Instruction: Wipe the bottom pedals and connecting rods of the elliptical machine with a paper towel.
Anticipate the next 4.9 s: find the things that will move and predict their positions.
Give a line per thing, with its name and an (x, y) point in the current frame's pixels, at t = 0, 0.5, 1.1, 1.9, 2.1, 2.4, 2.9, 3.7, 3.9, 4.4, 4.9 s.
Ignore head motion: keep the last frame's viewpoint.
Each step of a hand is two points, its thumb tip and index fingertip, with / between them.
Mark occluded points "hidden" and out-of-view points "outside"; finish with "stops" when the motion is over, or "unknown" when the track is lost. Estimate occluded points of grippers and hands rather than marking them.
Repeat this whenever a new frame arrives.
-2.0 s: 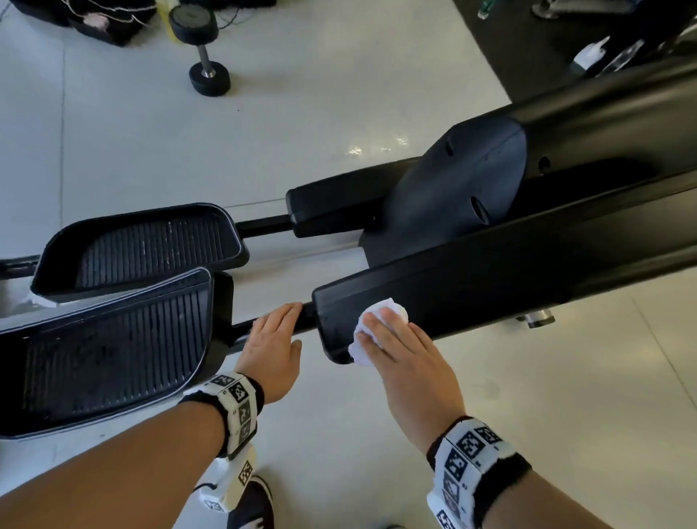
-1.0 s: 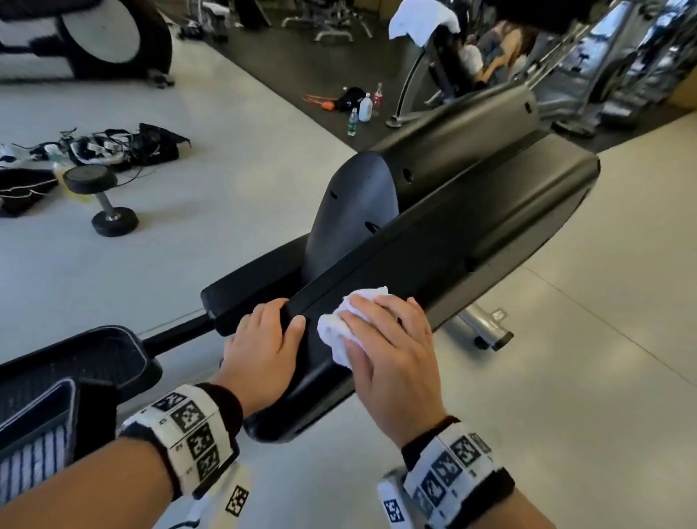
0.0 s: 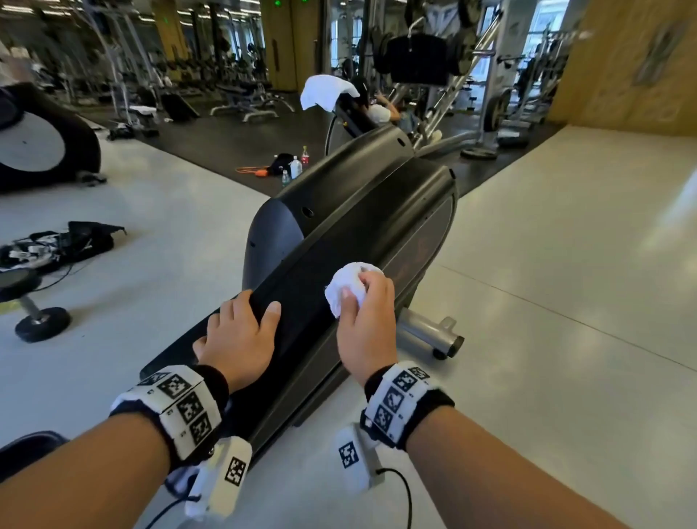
crumpled white paper towel: (351, 286) (411, 220) (420, 234) (412, 265) (405, 275) (367, 318) (283, 417) (275, 422) (279, 420) (241, 454) outside
left hand: (274, 301)/(252, 294) (276, 301)/(252, 292) (273, 302)/(249, 293) (282, 324)/(237, 295) (284, 323)/(239, 294) (285, 323)/(239, 295) (286, 323)/(241, 295) (286, 322)/(239, 295) (284, 324)/(240, 297) (259, 347)/(236, 322) outside
right hand: (347, 290)/(352, 279) (413, 217)/(417, 216) (419, 245)/(408, 243) (411, 275)/(400, 278) (405, 288)/(393, 289) (367, 327)/(355, 333) (284, 427)/(276, 425) (271, 430)/(272, 421) (271, 422)/(274, 412) (236, 457)/(238, 450) outside

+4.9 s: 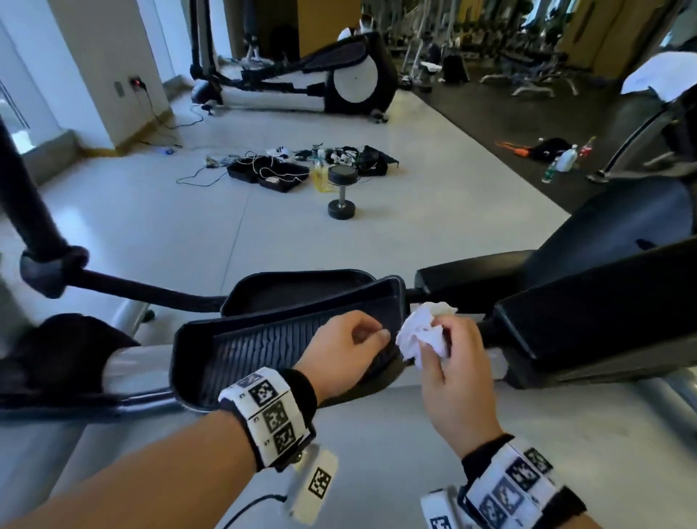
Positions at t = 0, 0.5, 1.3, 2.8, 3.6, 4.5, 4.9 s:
crumpled white paper towel: (425, 330) (293, 374) (279, 338) (254, 341) (245, 349) (192, 357) (198, 387)
left hand: (387, 332)/(384, 332) (197, 334)/(183, 337) (181, 343)/(197, 353) (185, 342)/(196, 350) (182, 341)/(195, 347) stops
right hand: (427, 344)/(430, 328) (302, 369)/(300, 368) (287, 330)/(286, 334) (266, 335)/(260, 344) (259, 342)/(250, 351) (192, 357)/(203, 355) (203, 392)/(206, 389)

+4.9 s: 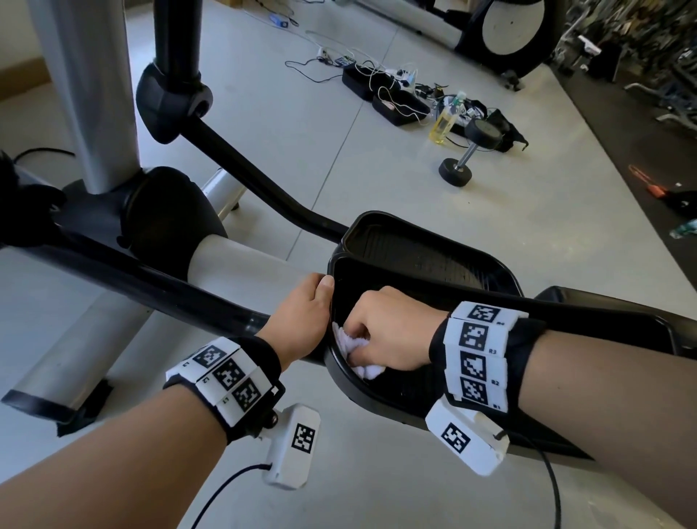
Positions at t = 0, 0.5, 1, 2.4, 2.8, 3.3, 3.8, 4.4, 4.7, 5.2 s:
crumpled white paper towel: (355, 351) (390, 375) (389, 305) (349, 337) (379, 361) (383, 309) (380, 328) (365, 382) (360, 380) (412, 399)
left hand: (325, 272)/(337, 288) (327, 272)/(338, 285) (327, 273)/(336, 285) (328, 273)/(335, 290) (330, 272)/(335, 285) (329, 271)/(334, 284) (331, 272)/(335, 285) (332, 275)/(330, 304) (333, 283)/(340, 301) (331, 286)/(336, 308)
right hand: (356, 358)/(373, 362) (403, 379)/(410, 389) (407, 306)/(405, 311) (351, 334)/(358, 333) (406, 370)/(400, 360) (403, 311)/(397, 315) (399, 340)/(396, 340) (371, 407)/(378, 409) (349, 408)/(347, 360) (405, 429)/(413, 405)

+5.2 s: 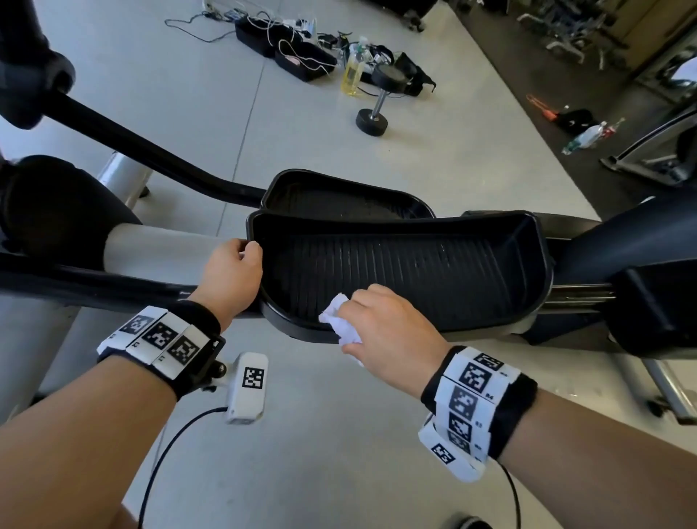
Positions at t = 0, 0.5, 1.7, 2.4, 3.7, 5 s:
crumpled white paper towel: (341, 321) (445, 322) (505, 303) (440, 224) (348, 239) (411, 282)
right hand: (339, 346)/(342, 325) (434, 336)/(451, 330) (504, 302)/(541, 313) (461, 221)/(462, 222) (367, 242)/(363, 244) (425, 277)/(422, 289)

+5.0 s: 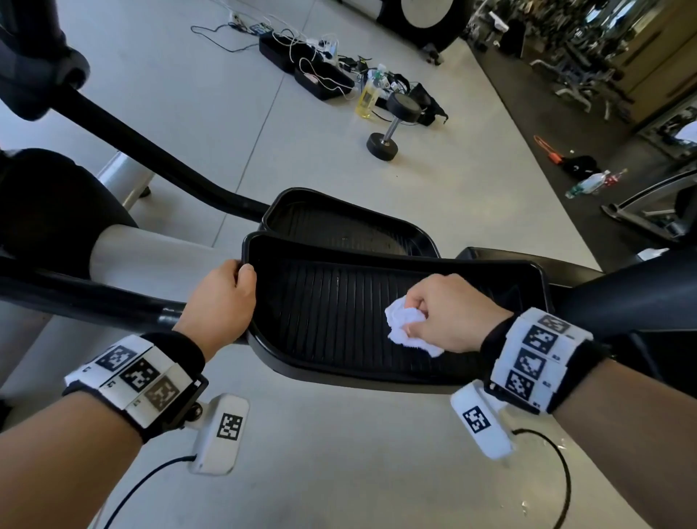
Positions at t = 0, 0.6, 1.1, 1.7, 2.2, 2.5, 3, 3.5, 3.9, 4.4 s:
crumpled white paper towel: (409, 326) (407, 309) (458, 353) (442, 287) (449, 318) (465, 340) (496, 302) (491, 348) (440, 292) (460, 300)
right hand: (425, 322)/(421, 336) (422, 307)/(411, 312) (479, 362)/(471, 366) (465, 285)/(454, 286) (468, 319)/(461, 324) (489, 344)/(485, 353) (522, 308)/(511, 299) (509, 356)/(519, 356) (441, 296)/(452, 299) (461, 308)/(490, 310)

